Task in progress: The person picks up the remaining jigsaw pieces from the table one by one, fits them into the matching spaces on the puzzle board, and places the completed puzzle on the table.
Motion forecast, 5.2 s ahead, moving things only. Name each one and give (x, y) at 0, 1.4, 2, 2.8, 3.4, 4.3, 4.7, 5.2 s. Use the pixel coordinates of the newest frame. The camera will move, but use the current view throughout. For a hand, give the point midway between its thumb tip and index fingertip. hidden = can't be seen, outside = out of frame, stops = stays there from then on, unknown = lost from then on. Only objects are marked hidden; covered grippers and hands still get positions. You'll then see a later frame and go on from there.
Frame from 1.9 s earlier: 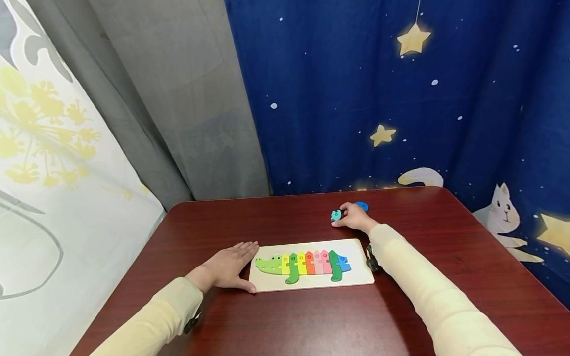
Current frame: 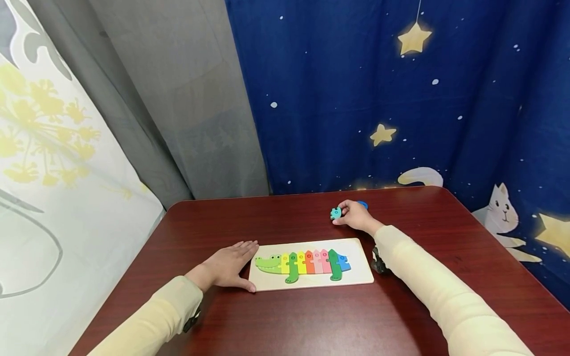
turquoise puzzle piece: (336, 213) (345, 221) (351, 227) (357, 238) (355, 248) (354, 254) stops
right hand: (332, 215) (341, 224) (347, 230) (352, 242) (351, 252) (349, 259) stops

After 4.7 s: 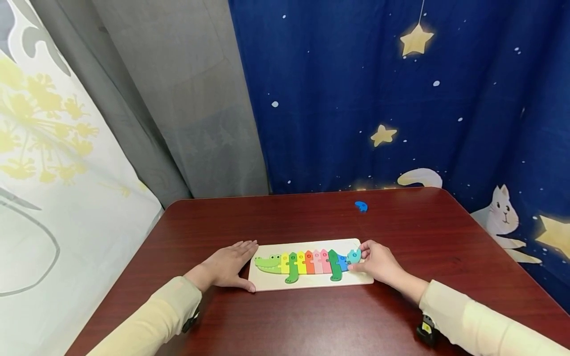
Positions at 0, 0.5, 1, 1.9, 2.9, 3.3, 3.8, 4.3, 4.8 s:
right hand: (350, 261) (350, 262) (349, 262) (350, 264) (351, 264) (352, 261) (355, 250) (358, 237) (364, 220)

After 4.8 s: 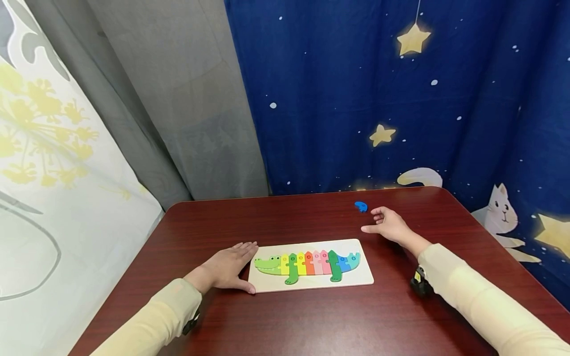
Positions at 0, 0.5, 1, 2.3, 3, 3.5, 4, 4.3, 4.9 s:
right hand: (363, 220) (364, 210) (363, 206) (357, 207) (358, 206) (360, 204) (362, 204) (361, 208) (357, 216)

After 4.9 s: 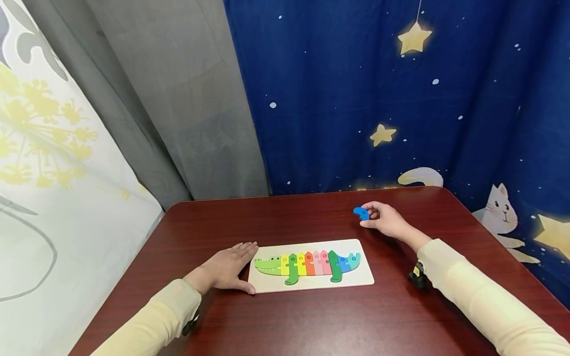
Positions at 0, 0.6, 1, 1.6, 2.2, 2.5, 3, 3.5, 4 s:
blue tail puzzle piece: (362, 213) (356, 224) (353, 231) (352, 239) (351, 243) (351, 244) (350, 245) (350, 247) hidden
right hand: (358, 216) (351, 228) (349, 236) (347, 244) (346, 247) stops

